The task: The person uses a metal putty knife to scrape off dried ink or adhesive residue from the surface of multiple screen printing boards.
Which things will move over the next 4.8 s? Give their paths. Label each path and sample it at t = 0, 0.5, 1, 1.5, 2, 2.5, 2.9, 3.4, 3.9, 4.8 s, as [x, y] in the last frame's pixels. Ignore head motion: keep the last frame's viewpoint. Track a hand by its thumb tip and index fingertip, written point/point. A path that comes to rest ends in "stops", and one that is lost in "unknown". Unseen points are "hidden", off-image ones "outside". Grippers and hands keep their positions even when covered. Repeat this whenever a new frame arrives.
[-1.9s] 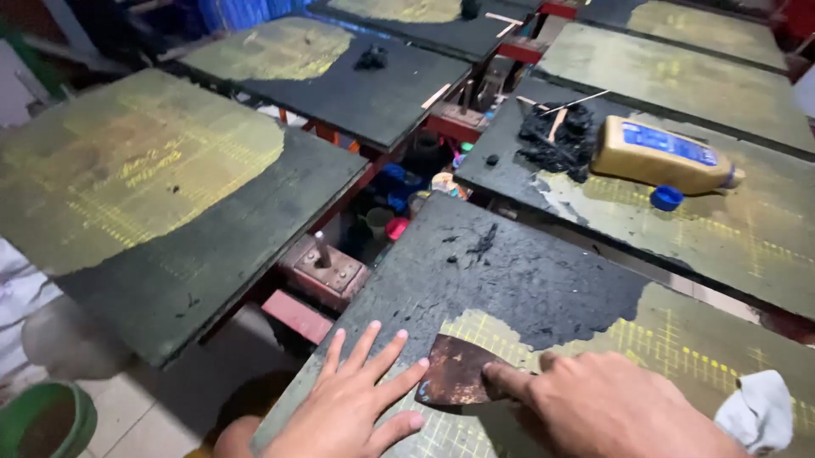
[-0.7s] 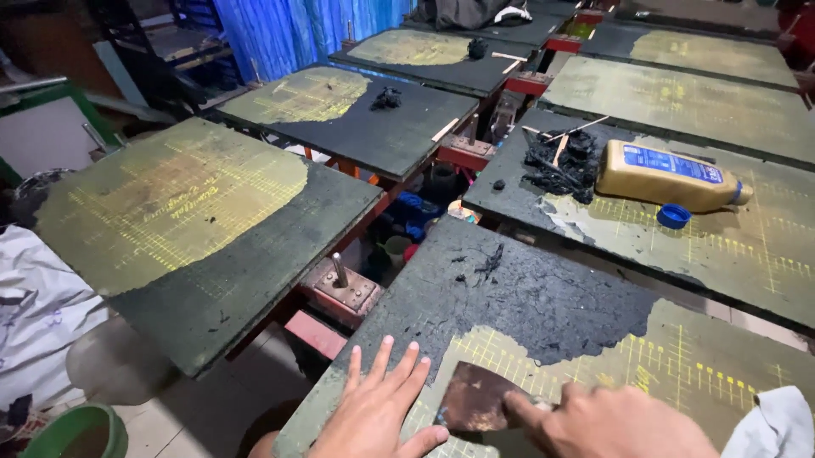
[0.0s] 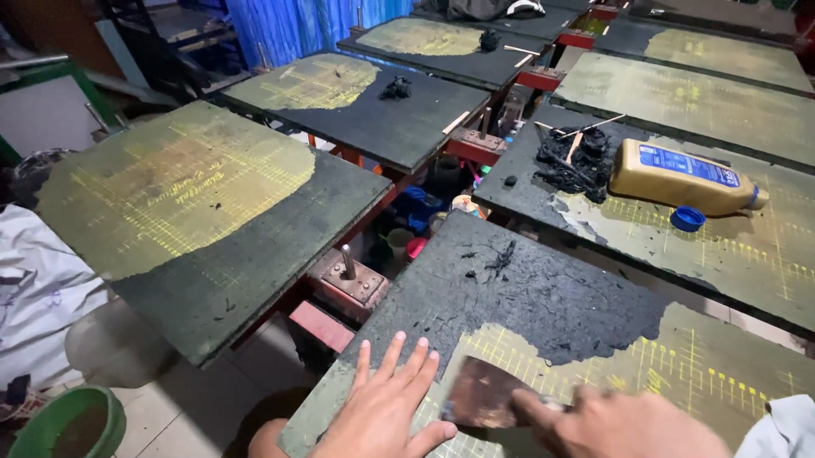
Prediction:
rusty metal putty knife: [512, 402] [502, 391] [523, 386] [517, 389] [509, 381] [506, 382] [517, 316] [486, 398] [479, 410] [467, 427]
left hand: [457, 422]/[439, 353] [451, 415]/[440, 357] [449, 415]/[436, 352] [449, 415]/[436, 353] [446, 414]/[434, 351] [445, 414]/[433, 351] [429, 395]/[416, 326] [461, 426]/[447, 419] [442, 344]/[458, 316] [444, 361]/[457, 313]
right hand: [546, 457]/[513, 387] [543, 424]/[502, 380] [543, 454]/[526, 377] [551, 436]/[526, 387] [552, 419]/[519, 373] [548, 418]/[520, 378] [565, 358]/[566, 337] [514, 451]/[486, 425] outside/[458, 448] outside

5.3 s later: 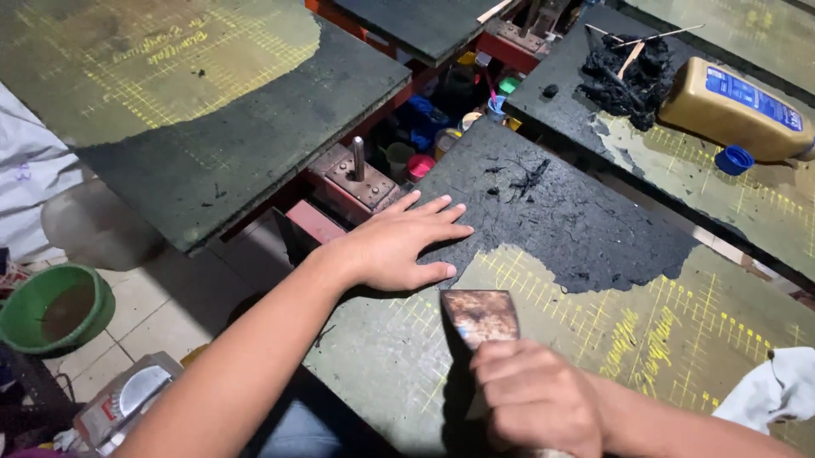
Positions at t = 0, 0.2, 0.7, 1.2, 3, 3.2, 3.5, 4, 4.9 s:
rusty metal putty knife: [490, 338] [495, 343] [490, 346] [475, 349] [463, 354] [468, 331] [467, 339] [467, 332] [544, 310]
left hand: [453, 274]/[472, 230] [453, 276]/[472, 229] [451, 276]/[471, 231] [450, 273]/[471, 231] [450, 276]/[472, 232] [450, 274]/[471, 230] [450, 275]/[473, 233] [453, 273]/[470, 233] [443, 250]/[464, 226]
right hand: outside/[524, 444] [513, 436]/[530, 435] [504, 428]/[524, 427] [508, 435]/[523, 433] [460, 373]/[440, 382] [484, 392]/[477, 397] [472, 406]/[477, 413] [454, 384]/[435, 370] [582, 341]/[550, 301]

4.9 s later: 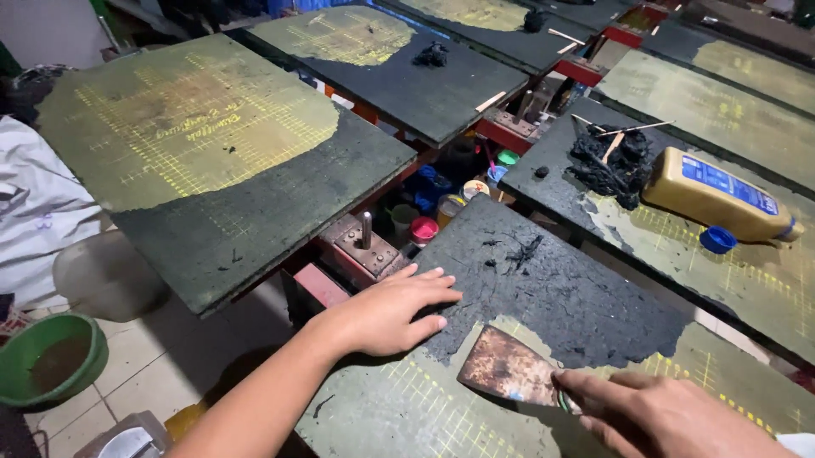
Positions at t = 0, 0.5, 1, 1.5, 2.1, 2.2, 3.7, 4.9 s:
rusty metal putty knife: [541, 384] [529, 367] [556, 361] [535, 385] [532, 369] [531, 363] [570, 343] [569, 346]
left hand: [443, 320]/[463, 296] [442, 320]/[463, 303] [441, 318]/[465, 296] [457, 324]/[474, 307] [445, 315]/[472, 308] [443, 307]/[470, 296] [451, 344]/[474, 323] [452, 342]/[469, 327]
right hand: [579, 419]/[547, 375] [559, 388]/[548, 390] [595, 400]/[565, 350] [569, 418]/[548, 366] [565, 393]/[539, 360] [570, 388]/[541, 345] [577, 334]/[569, 338] [564, 331]/[558, 346]

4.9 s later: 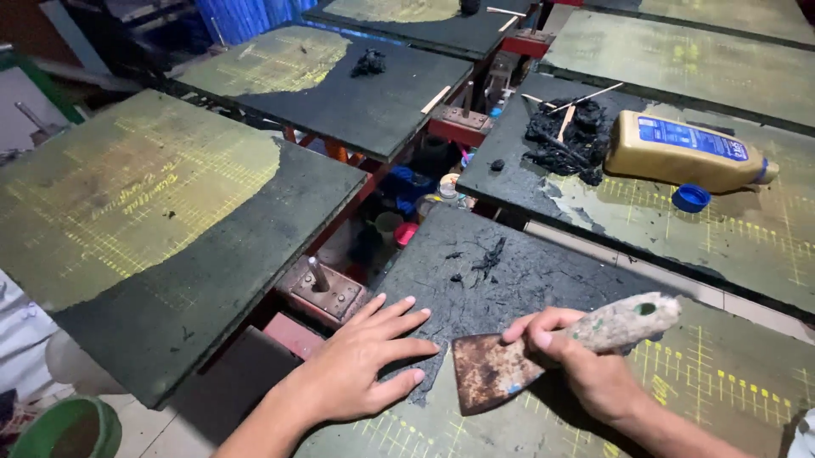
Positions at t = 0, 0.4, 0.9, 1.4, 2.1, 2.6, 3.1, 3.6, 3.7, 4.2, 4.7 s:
rusty metal putty knife: [545, 350] [540, 355] [536, 356] [544, 376] [514, 403] [508, 411] [488, 401] [508, 416] [507, 410] [525, 387] [517, 383]
left hand: [421, 371]/[440, 349] [424, 376]/[437, 351] [423, 379]/[438, 349] [419, 374]/[434, 347] [421, 335]/[433, 338] [422, 349]/[431, 338] [416, 344]/[432, 336] [417, 333]/[430, 330] stops
right hand: [537, 335]/[535, 351] [529, 342]/[523, 356] [520, 344]/[517, 363] [542, 384]/[527, 379] [489, 411]/[486, 404] [491, 420]/[479, 412] [474, 442]/[461, 389] [494, 428]/[477, 416] [493, 420]/[477, 413] [508, 399]/[493, 397] [500, 390]/[492, 392]

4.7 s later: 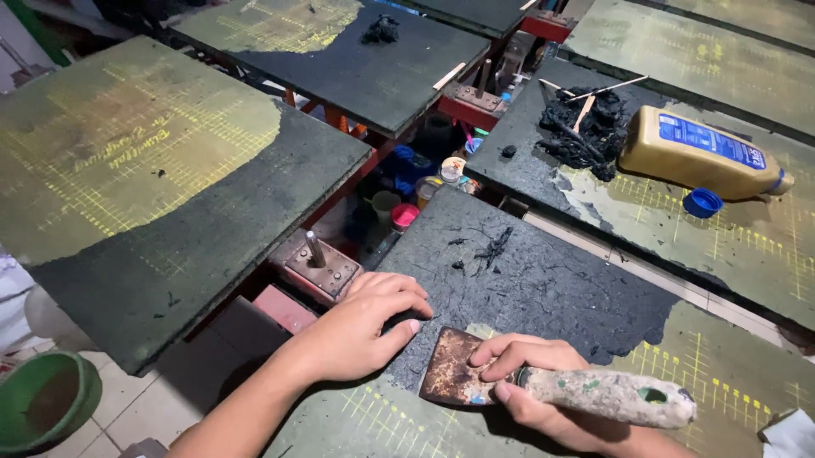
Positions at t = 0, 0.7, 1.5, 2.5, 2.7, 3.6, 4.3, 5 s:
rusty metal putty knife: [517, 379] [507, 391] [500, 407] [501, 417] [501, 423] [492, 423] [488, 386] [501, 429]
left hand: [418, 322]/[429, 321] [418, 325]/[429, 321] [417, 327]/[426, 323] [413, 326]/[427, 320] [414, 326]/[427, 321] [414, 328]/[427, 322] [420, 359]/[445, 328] [425, 406]/[397, 396]
right hand: [500, 385]/[489, 386] [488, 398]/[485, 394] [488, 418]/[474, 407] [498, 457]/[488, 413] [487, 457]/[486, 415] outside/[474, 419] [488, 408]/[480, 393] outside/[556, 440]

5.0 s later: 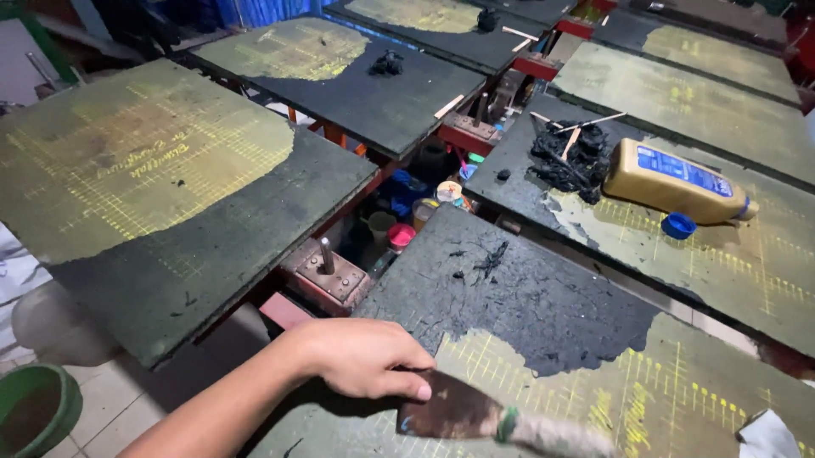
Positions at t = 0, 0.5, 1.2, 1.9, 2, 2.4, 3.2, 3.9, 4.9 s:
rusty metal putty knife: [497, 421] [511, 428] [527, 437] [512, 270] [503, 262] [497, 265] [497, 267] [492, 268] [491, 271]
left hand: [426, 397]/[400, 389] [451, 347]/[446, 347] [431, 352]/[439, 330] [428, 352]/[438, 333] [423, 350]/[435, 333] [422, 354]/[442, 314] [451, 304]/[451, 303] [446, 307]/[436, 314] [444, 313]/[432, 317]

